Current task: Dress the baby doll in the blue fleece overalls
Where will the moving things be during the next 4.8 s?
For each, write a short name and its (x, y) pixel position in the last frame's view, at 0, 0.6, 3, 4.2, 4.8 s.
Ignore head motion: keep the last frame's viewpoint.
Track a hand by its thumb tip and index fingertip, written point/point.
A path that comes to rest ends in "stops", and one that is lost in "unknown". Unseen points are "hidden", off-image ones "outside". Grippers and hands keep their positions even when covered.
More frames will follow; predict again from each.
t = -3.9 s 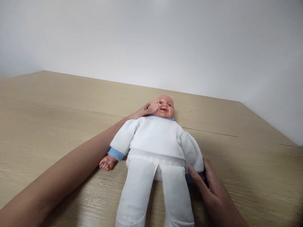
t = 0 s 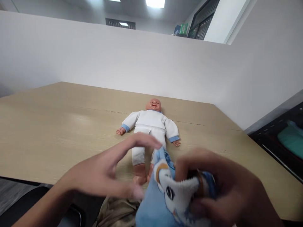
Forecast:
blue fleece overalls: (171, 199) (160, 130) (161, 122) (152, 143) (148, 164)
left hand: (143, 194)/(163, 143) (150, 127)/(156, 121) (150, 130)/(156, 125) (144, 131)/(144, 134) (138, 159)/(137, 157)
right hand: (184, 216)/(183, 192) (178, 125)/(168, 118) (159, 130)/(153, 118) (152, 134)/(151, 131) (150, 159)/(150, 159)

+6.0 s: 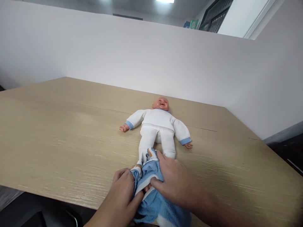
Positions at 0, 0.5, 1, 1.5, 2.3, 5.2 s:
blue fleece overalls: (154, 188) (154, 175) (155, 165) (156, 163) (163, 166) (167, 157)
left hand: (141, 187)/(144, 189) (139, 170)/(137, 156) (141, 154)/(145, 141) (141, 154)/(146, 139) (160, 154)/(157, 141) (162, 168)/(171, 162)
right hand: (153, 176)/(149, 160) (162, 175)/(155, 163) (155, 168)/(155, 162) (157, 174)/(151, 151) (178, 159)/(166, 143) (194, 159)/(172, 152)

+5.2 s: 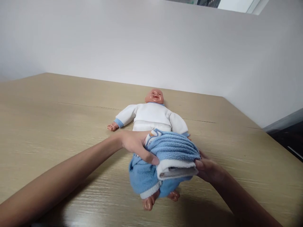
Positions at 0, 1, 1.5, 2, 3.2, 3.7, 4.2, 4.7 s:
blue fleece overalls: (161, 161) (161, 189) (160, 190) (162, 189) (163, 171) (162, 169) (158, 165) (156, 160)
left hand: (155, 175)/(167, 165) (157, 186)/(166, 158) (158, 186)/(165, 160) (160, 188)/(168, 159) (163, 175)/(171, 148) (162, 176)/(162, 162) (141, 168)/(143, 148) (132, 157)/(135, 150)

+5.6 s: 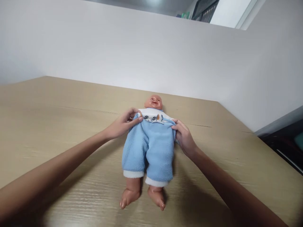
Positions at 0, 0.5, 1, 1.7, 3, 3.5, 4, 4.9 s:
left hand: (143, 118)/(142, 116) (135, 131)/(135, 132) (138, 125)/(135, 126) (135, 129)/(136, 126) (131, 130)/(131, 131) (130, 127)/(126, 128) (128, 127)/(129, 125) (131, 127)/(133, 126)
right hand: (171, 126)/(172, 126) (168, 126)/(163, 128) (163, 128)/(166, 132) (167, 127)/(164, 128) (166, 131)/(167, 139) (168, 129)/(168, 135) unknown

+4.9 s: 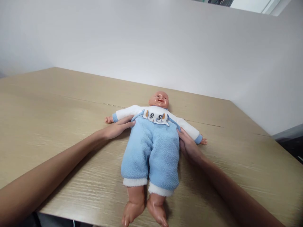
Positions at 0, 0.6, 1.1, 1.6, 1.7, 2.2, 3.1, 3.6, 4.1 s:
left hand: (137, 121)/(140, 121) (140, 118)/(144, 118) (140, 119)/(139, 123) (138, 113)/(140, 111) (138, 113)/(140, 111) (135, 112)/(131, 120) (134, 112)/(134, 112) (136, 116)/(136, 116) (134, 122)/(135, 117)
right hand: (174, 128)/(173, 129) (175, 123)/(172, 121) (175, 123)/(173, 121) (176, 124)/(173, 123) (176, 124)/(173, 124) (177, 127)/(177, 132) (136, 105)/(136, 106) (132, 108)/(130, 106) (146, 107)/(139, 101)

